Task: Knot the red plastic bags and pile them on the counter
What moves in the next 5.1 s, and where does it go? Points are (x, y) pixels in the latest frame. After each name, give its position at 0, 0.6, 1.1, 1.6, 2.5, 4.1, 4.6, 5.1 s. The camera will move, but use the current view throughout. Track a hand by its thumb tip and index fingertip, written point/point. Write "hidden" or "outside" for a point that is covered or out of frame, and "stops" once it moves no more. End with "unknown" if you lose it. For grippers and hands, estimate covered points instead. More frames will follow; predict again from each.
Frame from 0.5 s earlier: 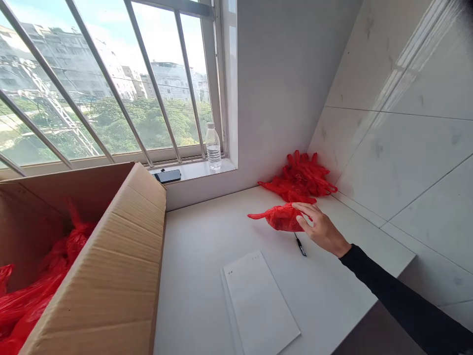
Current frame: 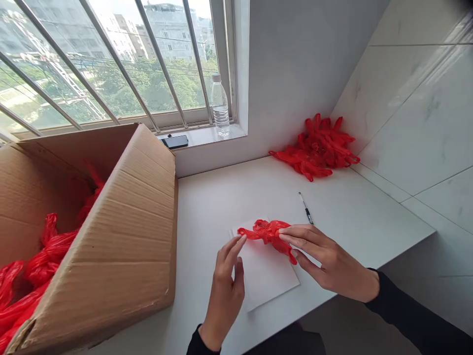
red plastic bag with sweets: (272, 235) (262, 255) (259, 273) (262, 272) (268, 279) (261, 282) (263, 279) (263, 275)
left hand: (240, 257)/(248, 237) (260, 265)/(263, 268) (238, 284)/(231, 270) (248, 284)/(252, 283) (256, 295)/(262, 281) unknown
right hand: (300, 252)/(279, 236) (278, 262)/(271, 259) (290, 264)/(288, 264) (280, 275)/(277, 277) (275, 301)/(281, 306) (279, 296)/(279, 294) (285, 265)/(284, 272) (282, 257)/(281, 262)

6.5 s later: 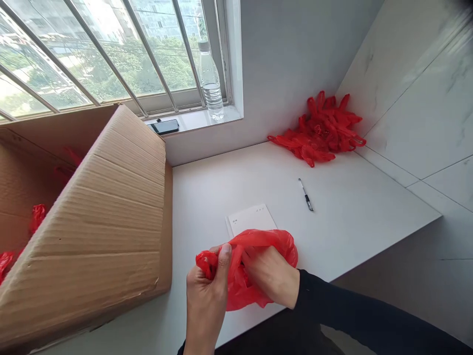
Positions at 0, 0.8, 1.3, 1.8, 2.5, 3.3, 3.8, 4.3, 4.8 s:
red plastic bag with sweets: (255, 264) (254, 264) (254, 265) (255, 265) (253, 260) (257, 266) (262, 256) (258, 265) (255, 265)
left hand: (234, 249)/(229, 276) (237, 244)/(235, 271) (241, 246)/(240, 272) (245, 249)/(246, 265) (242, 249)/(240, 252) (246, 249)/(246, 259) (244, 246)/(237, 270) (243, 249)/(240, 270) (243, 252)/(242, 267)

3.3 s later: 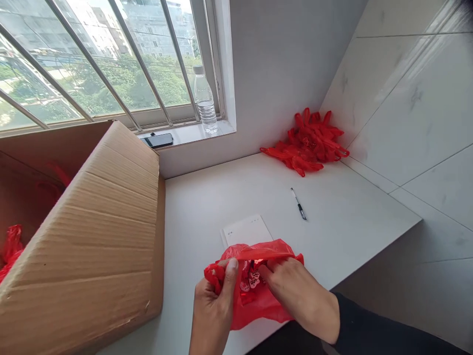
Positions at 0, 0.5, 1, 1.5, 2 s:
red plastic bag with sweets: (255, 282) (259, 271) (256, 281) (252, 281) (249, 284)
left hand: (243, 265)/(244, 275) (241, 262)/(235, 288) (240, 265)/(237, 288) (240, 269)/(240, 285) (233, 272)/(235, 279)
right hand: (273, 280)/(263, 280) (247, 322)/(252, 331) (265, 288)/(258, 287) (265, 285)/(258, 287) unknown

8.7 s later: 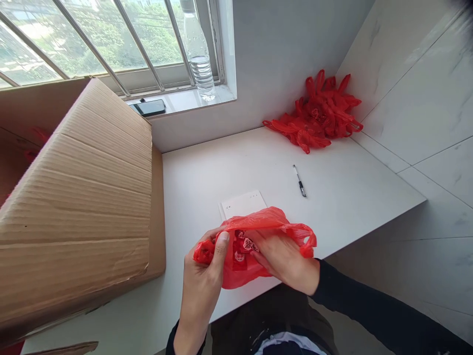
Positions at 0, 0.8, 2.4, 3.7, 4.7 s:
red plastic bag with sweets: (250, 247) (253, 253) (232, 328) (252, 280) (251, 277)
left hand: (230, 233)/(232, 230) (200, 277)/(211, 255) unknown

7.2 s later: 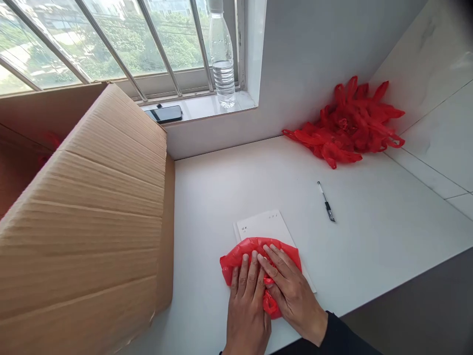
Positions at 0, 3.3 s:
left hand: (253, 295)/(264, 264) (55, 211)/(49, 207)

